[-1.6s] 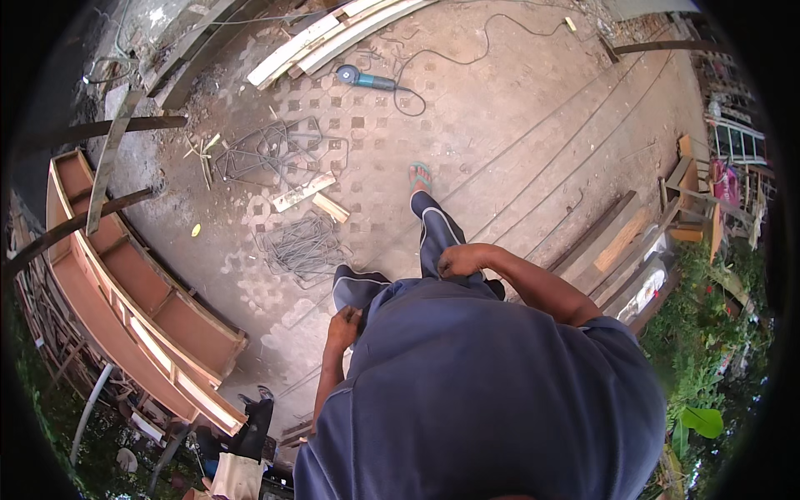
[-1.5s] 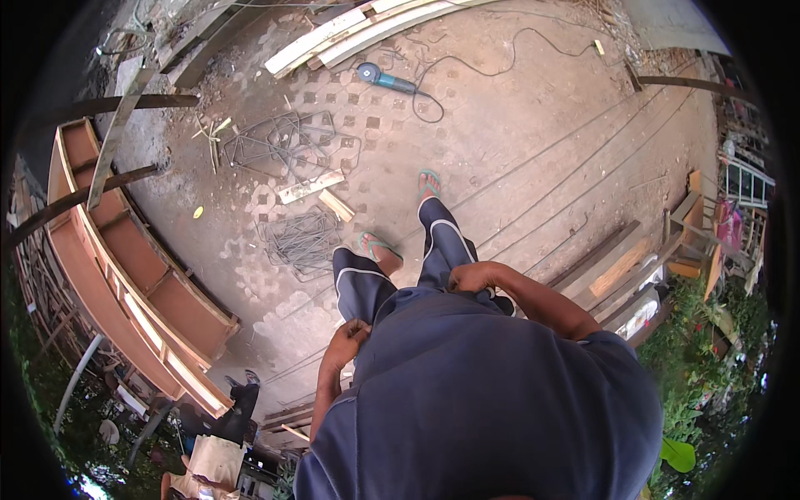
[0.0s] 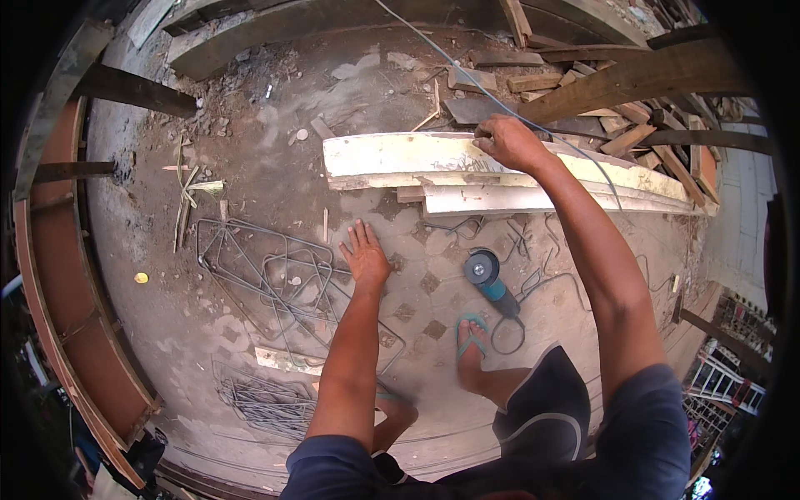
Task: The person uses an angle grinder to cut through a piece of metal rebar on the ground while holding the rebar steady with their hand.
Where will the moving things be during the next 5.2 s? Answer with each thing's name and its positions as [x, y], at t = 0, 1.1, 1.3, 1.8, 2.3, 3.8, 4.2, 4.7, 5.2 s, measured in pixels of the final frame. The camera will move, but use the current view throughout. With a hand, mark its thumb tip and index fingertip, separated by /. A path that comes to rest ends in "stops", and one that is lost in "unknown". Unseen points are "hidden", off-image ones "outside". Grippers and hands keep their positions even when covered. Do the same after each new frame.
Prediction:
teal angle grinder: [494, 289] [494, 289] [494, 289] [494, 289] hidden [535, 289] [514, 249] stops
rectangular bent rebar stirrup: [259, 254] [259, 254] [259, 254] [237, 253] [262, 210] [421, 199] [419, 210] stops
left hand: [392, 267]/[366, 225] [380, 242]/[366, 221] [326, 260]/[313, 261] [243, 309]/[249, 309] [240, 328]/[252, 329] [438, 277]/[428, 257] [504, 304]/[493, 267] [508, 301]/[504, 270] [508, 301]/[506, 280]
right hand: [480, 145]/[483, 138] [557, 217]/[556, 207] [545, 266]/[545, 261] [513, 272]/[511, 270] [457, 272]/[462, 269] [522, 304]/[528, 282] [506, 265]/[505, 240] [525, 251]/[508, 237] [533, 248]/[501, 245]

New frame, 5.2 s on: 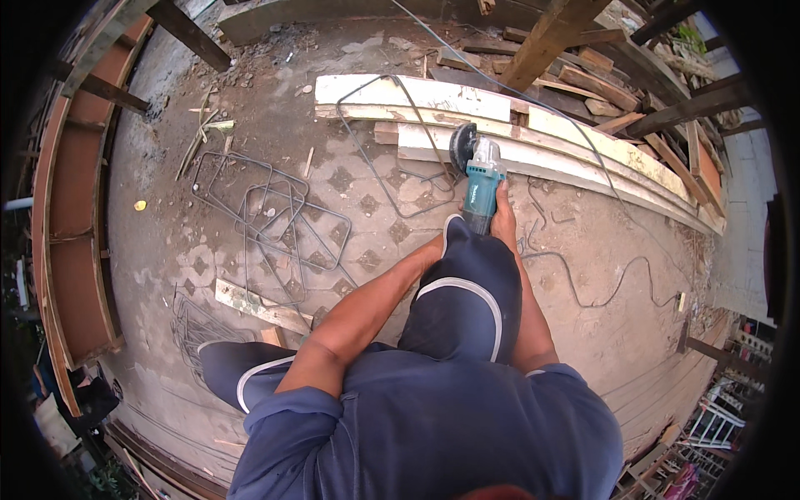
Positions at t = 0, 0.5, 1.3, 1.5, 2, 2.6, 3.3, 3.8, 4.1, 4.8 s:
teal angle grinder: [481, 187] [481, 191] [535, 202] [538, 205] [551, 205] [518, 158] [522, 129] [545, 120] [563, 81] [568, 94]
rectangular bent rebar stirrup: [398, 144] [398, 144] [401, 152] [402, 155] [462, 168] [461, 169] [465, 168] [463, 171] [459, 168] [443, 170]
left hand: [482, 248]/[483, 234] [480, 243]/[480, 230] [411, 224]/[408, 221] [414, 236]/[408, 223] [446, 245]/[446, 236] [437, 227]/[452, 239] [449, 229]/[463, 248] [446, 233]/[460, 244] [445, 240]/[450, 240] [416, 240]/[419, 233]
right hand: [507, 186]/[476, 190] [463, 209]/[477, 199] [519, 211]/[522, 211] [522, 211]/[526, 211] [534, 210]/[541, 208] [507, 174]/[517, 166] [515, 141]/[519, 139] [531, 137]/[541, 130] [540, 104]/[563, 102] [542, 103]/[560, 101]

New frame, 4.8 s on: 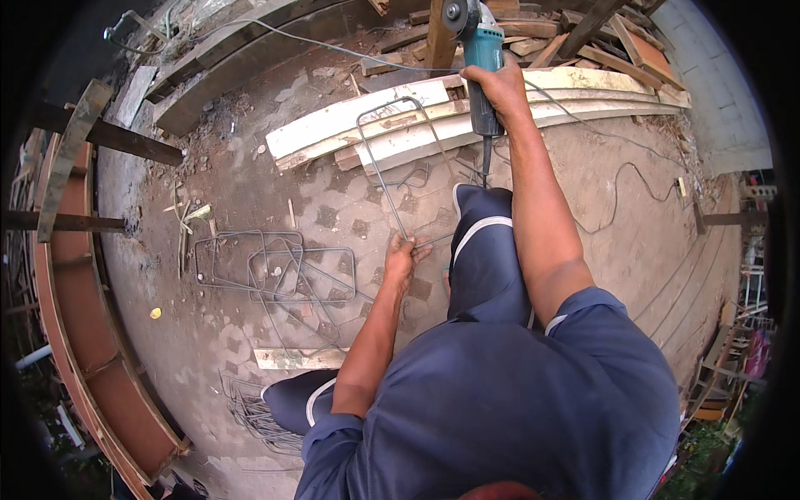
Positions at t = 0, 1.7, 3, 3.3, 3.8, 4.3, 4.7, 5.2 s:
teal angle grinder: [482, 54] [458, 69] [477, 64] [473, 63] [488, 140] [488, 130] [485, 123] [484, 116]
left hand: [413, 240]/[413, 233] [403, 241]/[396, 237] [384, 145]/[384, 144] [377, 114]/[377, 112] [366, 108]/[362, 105] [372, 112]/[371, 109] [373, 114]/[371, 111] [378, 112]/[377, 109]
right hand: [465, 72]/[482, 61] [448, 90]/[459, 75] [464, 84]/[475, 74] [463, 83]/[474, 72] [466, 70]/[469, 70] stops

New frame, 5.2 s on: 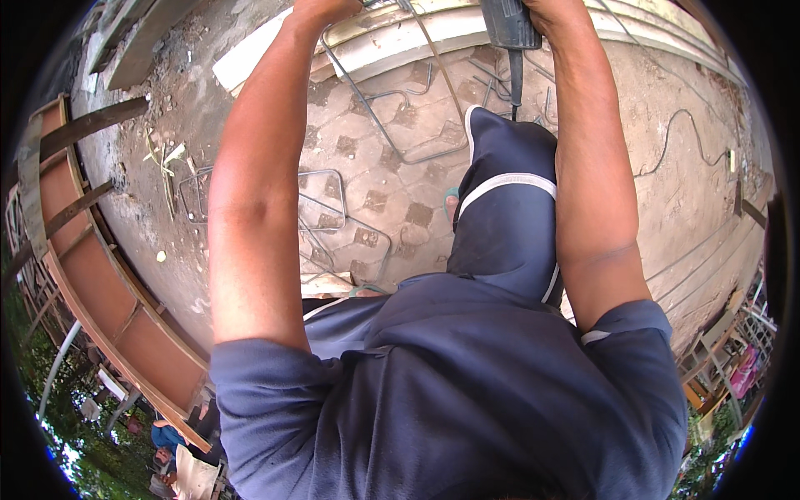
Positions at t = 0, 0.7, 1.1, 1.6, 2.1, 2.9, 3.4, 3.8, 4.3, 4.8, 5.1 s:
teal angle grinder: [506, 15] [508, 14] [504, 8] outside outside [449, 16] [419, 18] [413, 13] [411, 10] [409, 8] [416, 8]
rectangular bent rebar stirrup: [398, 79] [398, 77] [397, 79] [390, 81] [403, 77] [425, 66] [421, 68] [422, 65] [426, 62] [432, 61] [436, 62]
left hand: [354, 3]/outside [351, 3]/outside [352, 4]/[355, 1] [345, 9]/[344, 4] [411, 149]/[395, 153] [454, 150]/[450, 146] [437, 145]/[444, 151] [438, 143]/[445, 146] [448, 141]/[457, 143] [462, 139]/[467, 144] [464, 140]/[468, 145]
right hand: outside outside outside outside outside [445, 45]/[460, 20] [421, 48]/[444, 15] [417, 43]/[440, 13] [414, 41]/[438, 9] [416, 40]/[435, 1] [420, 39]/[442, 2]

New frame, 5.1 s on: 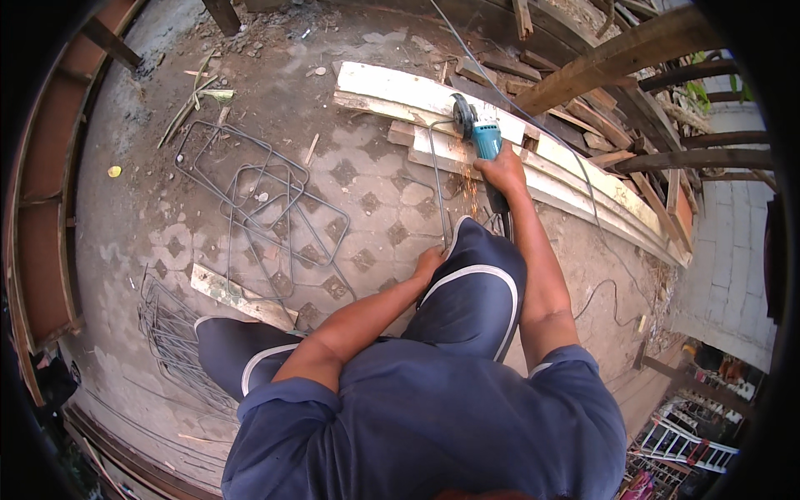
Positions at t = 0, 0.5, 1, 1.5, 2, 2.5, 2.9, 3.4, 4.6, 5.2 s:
teal angle grinder: [488, 141] [491, 143] [491, 139] [491, 138] [491, 138] [491, 137] [490, 136] [491, 136] [490, 140] [537, 152]
rectangular bent rebar stirrup: [462, 184] [461, 181] [461, 177] [460, 177] [461, 176] [465, 175] [465, 175] [466, 175] [465, 183] [445, 179]
left hand: [451, 249]/[447, 255] [442, 242]/[436, 251] [446, 238]/[440, 246] [446, 238]/[441, 246] [447, 239]/[442, 246] [453, 239]/[450, 241] [456, 239]/[451, 243] [458, 237]/[453, 243] [453, 248]/[449, 251] [402, 217]/[408, 230]
right hand: [478, 163]/[502, 147] [480, 162]/[501, 150] [481, 158]/[504, 145] [479, 158]/[503, 145] [478, 157]/[504, 144] [480, 157]/[505, 142] [478, 157]/[503, 143] [479, 156]/[504, 142] [481, 161]/[504, 147] [521, 162]/[534, 159]

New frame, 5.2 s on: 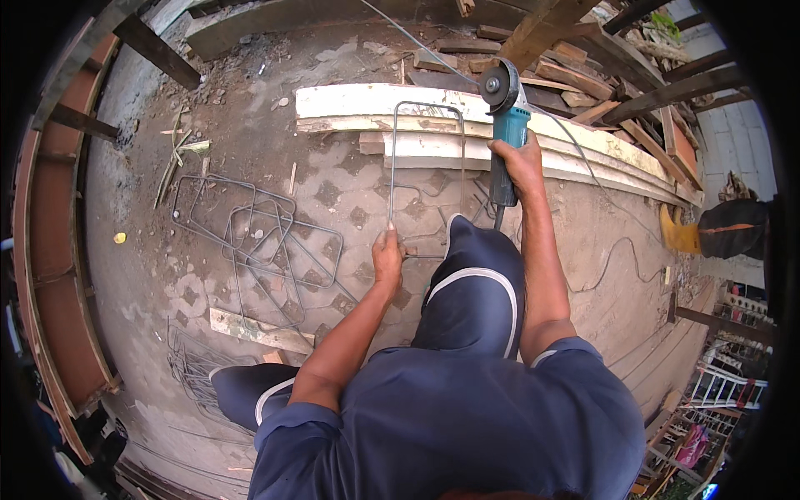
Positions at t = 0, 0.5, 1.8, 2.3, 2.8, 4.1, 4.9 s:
teal angle grinder: [509, 127] [514, 125] [547, 129] [553, 137] [524, 129] [457, 132] [453, 131]
rectangular bent rebar stirrup: [426, 177] [386, 147] [376, 175] [358, 203] [369, 173] [434, 172] [433, 171]
left hand: [392, 225]/[401, 235] [329, 197]/[343, 201] [354, 260]/[346, 257] [348, 256]/[340, 253] [304, 221]/[320, 229] [418, 224]/[432, 244] [419, 225]/[429, 244]
right hand: [493, 143]/[508, 135] [497, 140]/[515, 133] [529, 132]/[537, 132] [535, 139]/[543, 137] [508, 137]/[515, 133] [450, 153]/[470, 135] [446, 152]/[469, 135]

